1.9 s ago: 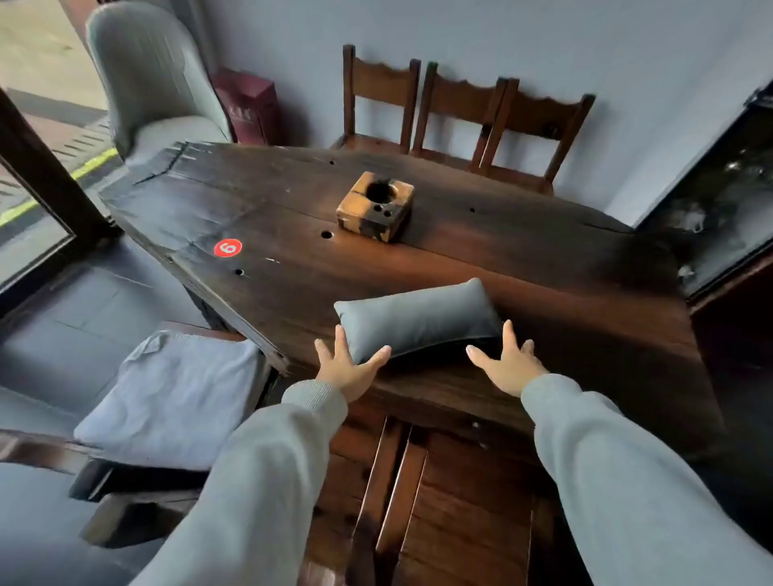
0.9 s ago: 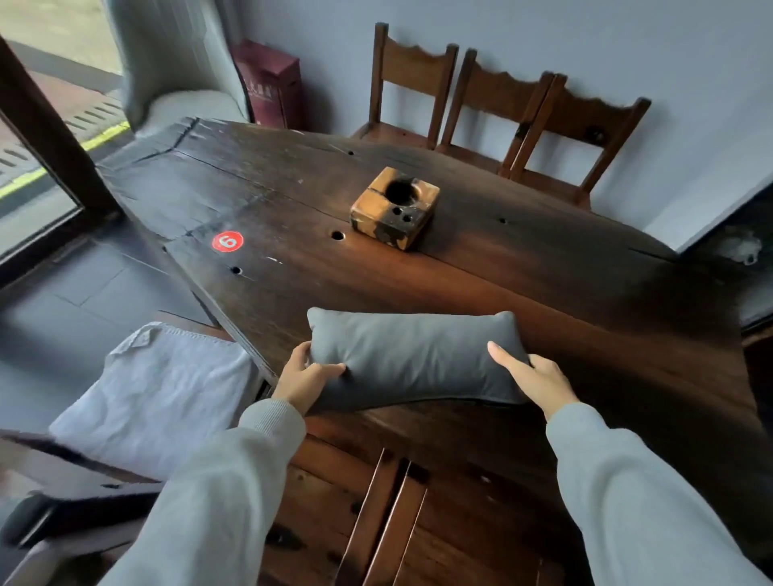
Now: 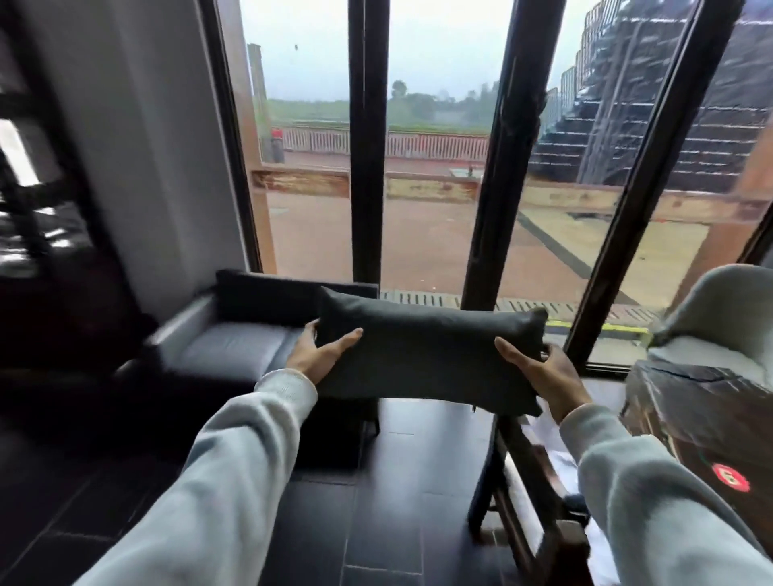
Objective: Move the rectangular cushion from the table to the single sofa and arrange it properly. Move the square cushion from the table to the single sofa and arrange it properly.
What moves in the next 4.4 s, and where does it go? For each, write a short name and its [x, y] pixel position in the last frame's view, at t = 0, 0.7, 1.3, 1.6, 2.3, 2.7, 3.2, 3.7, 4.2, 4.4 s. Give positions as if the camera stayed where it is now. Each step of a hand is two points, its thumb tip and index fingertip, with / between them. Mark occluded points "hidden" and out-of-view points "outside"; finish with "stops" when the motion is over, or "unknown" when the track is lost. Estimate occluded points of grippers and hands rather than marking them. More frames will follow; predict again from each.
rectangular gray cushion: [429, 356] [269, 268] [294, 245] [310, 254] [351, 311] [355, 316] [348, 310] [348, 310] hidden hidden
left hand: [362, 331]/[331, 321] [224, 247]/[217, 259] [265, 224]/[255, 227] [298, 234]/[294, 237] [360, 313]/[359, 316] [366, 320]/[367, 323] [358, 325]/[360, 319] [333, 307]/[361, 305] [150, 352]/[203, 360] outside
right hand: [496, 344]/[517, 346] [305, 266]/[336, 262] [339, 246]/[343, 255] [339, 278]/[340, 283] [354, 345]/[354, 352] [356, 353]/[353, 357] [357, 349]/[364, 364] [338, 312]/[362, 330] [100, 362]/[76, 439] outside

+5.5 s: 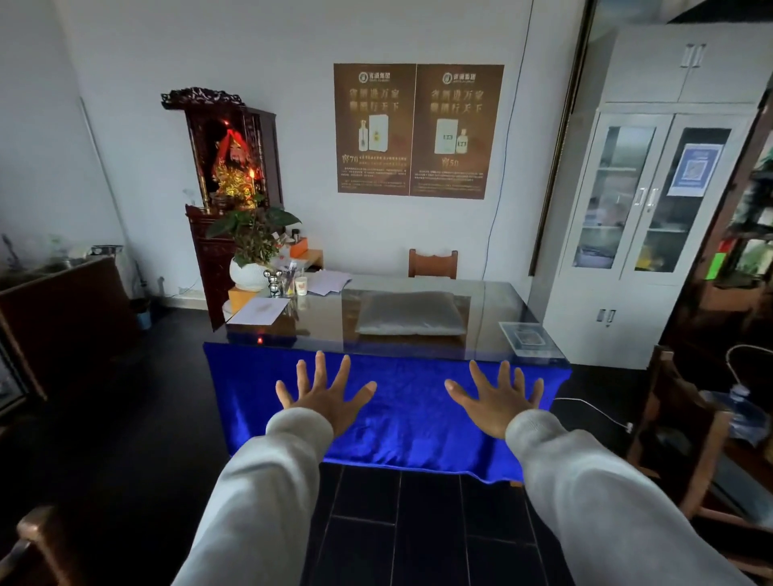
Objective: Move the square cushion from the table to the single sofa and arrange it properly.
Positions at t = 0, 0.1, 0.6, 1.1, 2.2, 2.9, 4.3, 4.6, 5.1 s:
square gray cushion: [411, 313] [411, 313] [411, 313] [411, 313] [411, 281] [411, 295] [568, 489] outside hidden
left hand: [373, 384]/[345, 357] [371, 360]/[347, 337] [372, 307]/[357, 292] [370, 299]/[356, 292] [376, 257]/[374, 273] [381, 292]/[368, 301] [562, 430]/[573, 424] outside unknown
right hand: [449, 381]/[475, 361] [444, 352]/[467, 338] [426, 308]/[444, 304] [419, 296]/[436, 294] [447, 270]/[451, 280] [438, 289]/[457, 293] [596, 575]/outside outside unknown

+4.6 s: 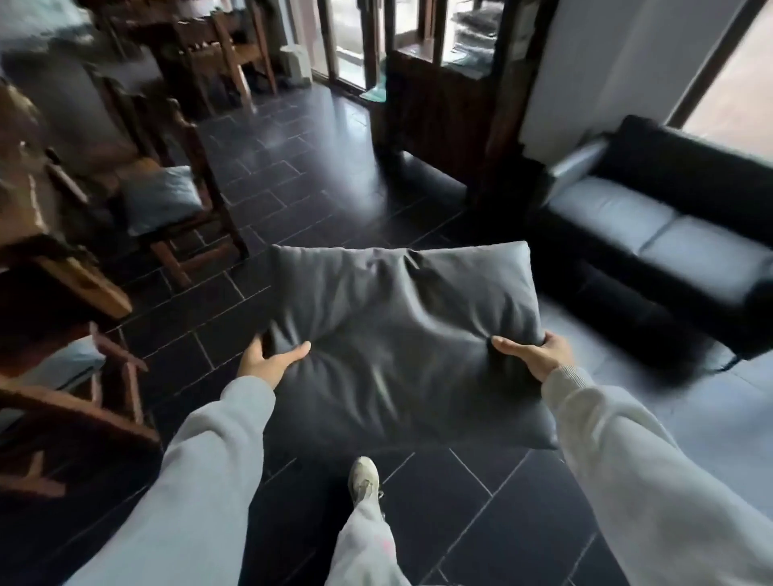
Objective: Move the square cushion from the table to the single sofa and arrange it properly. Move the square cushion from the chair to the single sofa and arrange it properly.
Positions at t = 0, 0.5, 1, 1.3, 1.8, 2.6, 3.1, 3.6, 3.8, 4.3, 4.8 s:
square gray cushion: [405, 348] [540, 238] [638, 198] [693, 162] [732, 136] outside outside outside stops
left hand: [311, 345]/[270, 333] [469, 205]/[452, 197] [578, 161]/[567, 151] [637, 128]/[626, 118] [690, 99]/[671, 100] outside/[769, 80] [748, 166]/[746, 158] [746, 174]/[733, 171] [740, 175]/[726, 170] outside [722, 57]/[685, 49]
right hand: [491, 342]/[509, 339] [622, 251]/[646, 258] [718, 213]/[740, 220] [770, 177]/outside outside outside outside outside outside outside [720, 58]/[709, 64]

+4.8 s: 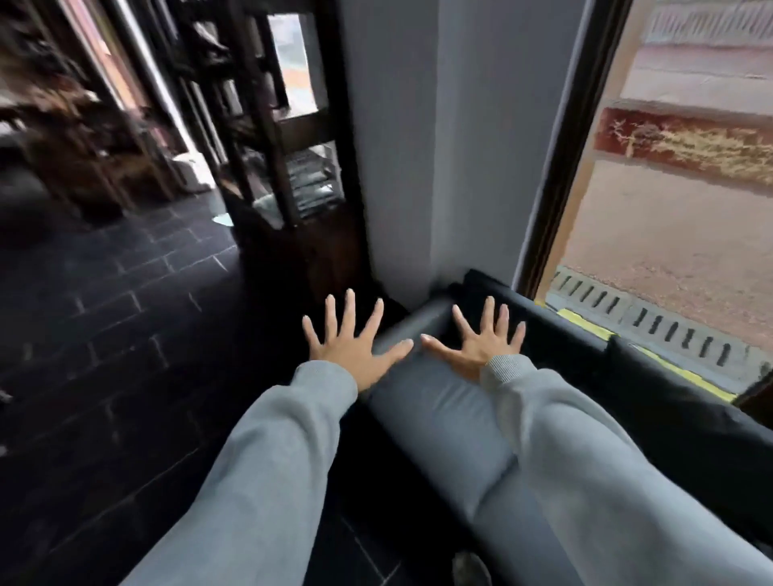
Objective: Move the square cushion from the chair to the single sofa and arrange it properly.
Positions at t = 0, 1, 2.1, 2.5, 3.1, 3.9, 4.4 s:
left hand: [410, 341]/[379, 299] outside outside outside outside outside outside
right hand: [420, 333]/[452, 303] outside outside outside outside outside outside

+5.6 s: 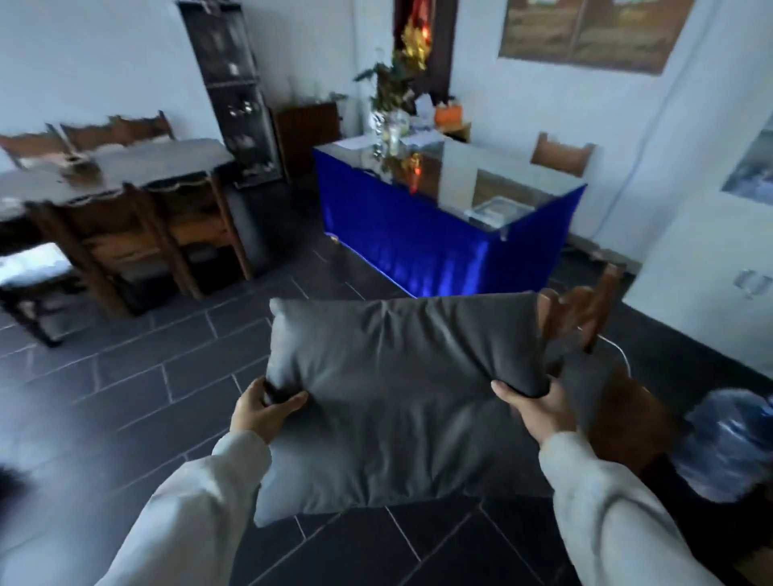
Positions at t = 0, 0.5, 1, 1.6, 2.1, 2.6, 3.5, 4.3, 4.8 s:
square gray cushion: [405, 401] [158, 283] outside outside outside outside outside outside outside
left hand: [304, 399]/[277, 401] [32, 320]/[8, 315] outside outside outside outside outside outside outside
right hand: [491, 386]/[520, 383] [232, 246]/[264, 233] outside/[24, 233] outside outside outside outside outside outside

